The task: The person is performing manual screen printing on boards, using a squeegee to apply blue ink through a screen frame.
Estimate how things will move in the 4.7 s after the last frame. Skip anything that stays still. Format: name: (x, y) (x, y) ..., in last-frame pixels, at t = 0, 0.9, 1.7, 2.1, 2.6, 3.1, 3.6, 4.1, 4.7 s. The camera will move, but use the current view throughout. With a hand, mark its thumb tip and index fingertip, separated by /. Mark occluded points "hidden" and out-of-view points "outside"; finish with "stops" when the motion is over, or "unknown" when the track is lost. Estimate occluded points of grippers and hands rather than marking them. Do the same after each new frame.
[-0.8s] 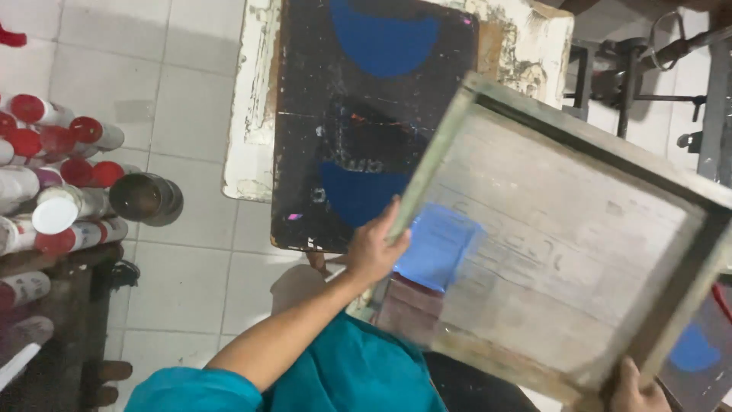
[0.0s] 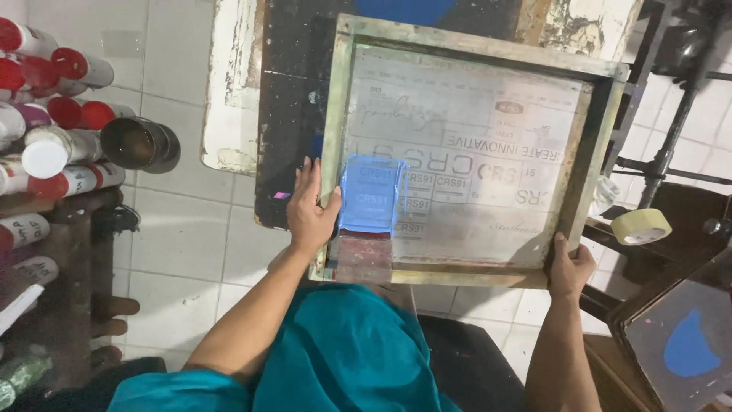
wooden screen printing frame: (469, 156) (470, 153) (461, 154) (454, 151) stops
small reddish-brown squeegee: (364, 256) (364, 256) (363, 242) (365, 233) (372, 193) (369, 217) (369, 220) (369, 228) (373, 198)
right hand: (565, 239)/(568, 247) (558, 237)/(562, 242) (368, 255)/(369, 239) (371, 237)/(372, 232) (382, 204)/(378, 194) (383, 223)/(373, 209) (377, 226)/(370, 216) (378, 234)/(373, 227) (383, 204)/(376, 198)

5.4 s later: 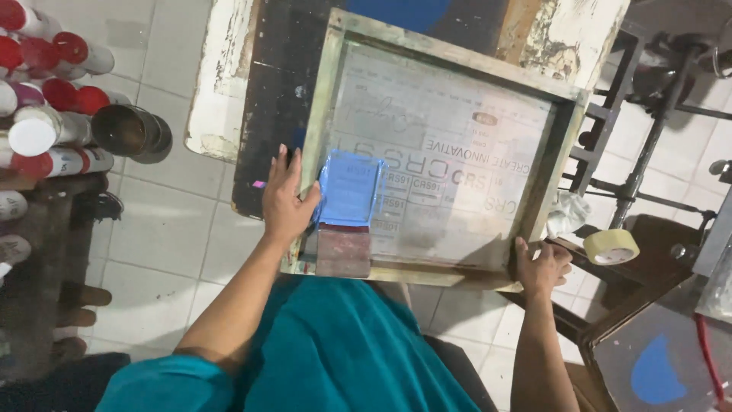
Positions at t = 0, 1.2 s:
wooden screen printing frame: (435, 158) (548, 28)
small reddish-brown squeegee: (343, 252) (406, 86)
left hand: (316, 183)/(298, 151) (391, 16)/outside
right hand: (521, 239)/(536, 244) (641, 162)/(649, 173)

